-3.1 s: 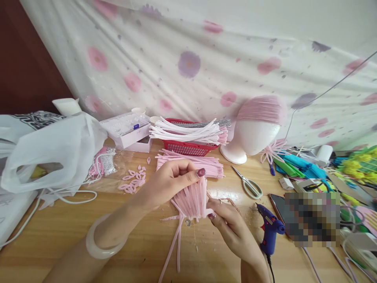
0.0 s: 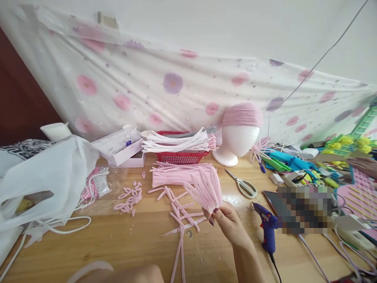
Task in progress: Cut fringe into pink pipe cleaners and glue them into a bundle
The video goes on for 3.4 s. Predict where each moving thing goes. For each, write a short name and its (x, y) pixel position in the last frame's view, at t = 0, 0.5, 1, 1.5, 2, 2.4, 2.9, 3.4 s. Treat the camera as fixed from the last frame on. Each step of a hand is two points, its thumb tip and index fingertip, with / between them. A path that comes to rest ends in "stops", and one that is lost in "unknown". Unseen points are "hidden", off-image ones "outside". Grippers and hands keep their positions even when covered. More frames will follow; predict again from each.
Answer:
fanned bundle of pink pipe cleaners: (206, 191) (205, 193) (203, 197) (195, 202) (189, 195) (191, 192) (199, 199) (206, 200)
right hand: (214, 208)/(210, 223) (214, 208)/(210, 224) (215, 212)/(213, 229) (213, 216)/(211, 232) (220, 217)/(217, 234) (223, 222)/(209, 233) (215, 223)/(207, 239) (224, 229)/(210, 242)

